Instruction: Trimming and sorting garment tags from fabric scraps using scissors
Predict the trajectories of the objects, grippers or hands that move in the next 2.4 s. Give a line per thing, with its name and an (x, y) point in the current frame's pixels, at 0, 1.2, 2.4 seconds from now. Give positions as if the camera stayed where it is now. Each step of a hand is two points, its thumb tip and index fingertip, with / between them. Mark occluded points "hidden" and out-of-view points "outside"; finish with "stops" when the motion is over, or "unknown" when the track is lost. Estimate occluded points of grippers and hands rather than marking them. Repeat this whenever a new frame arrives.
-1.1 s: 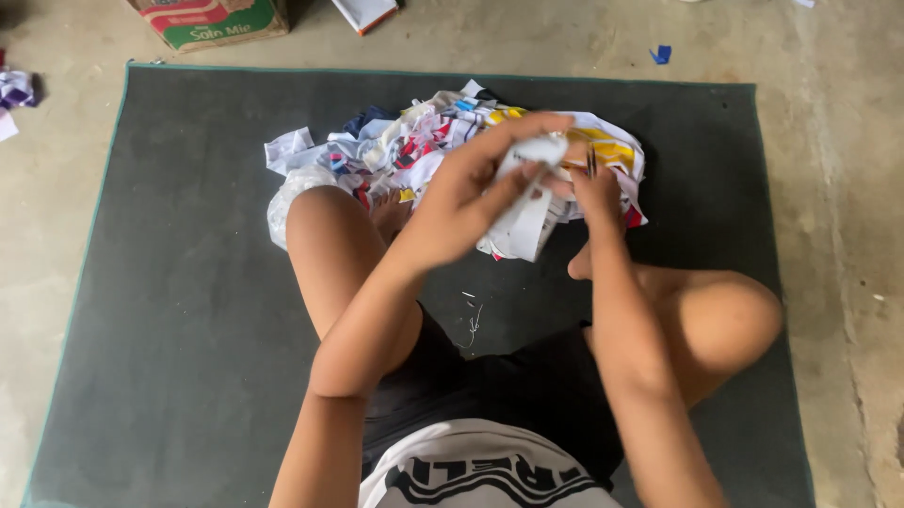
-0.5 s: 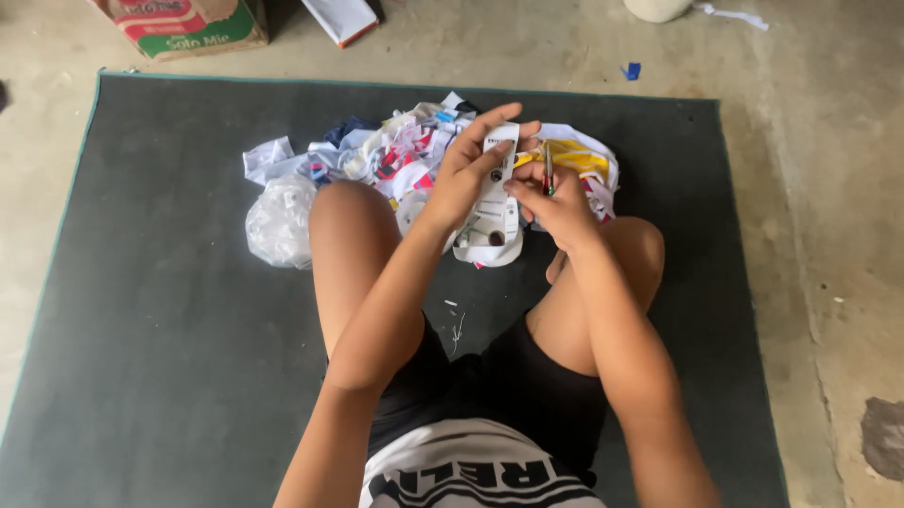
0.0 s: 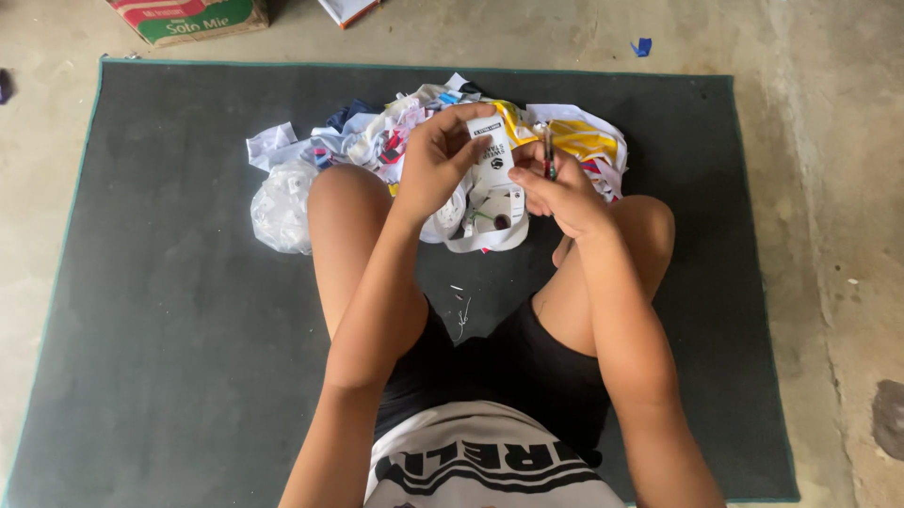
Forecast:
white printed garment tag strip: (490, 162) (503, 184) (514, 199)
left hand: (487, 141)/(491, 110) (512, 182)/(523, 126) (526, 204)/(540, 149)
right hand: (511, 174)/(509, 162) (556, 147)/(559, 184) (550, 160)/(554, 192)

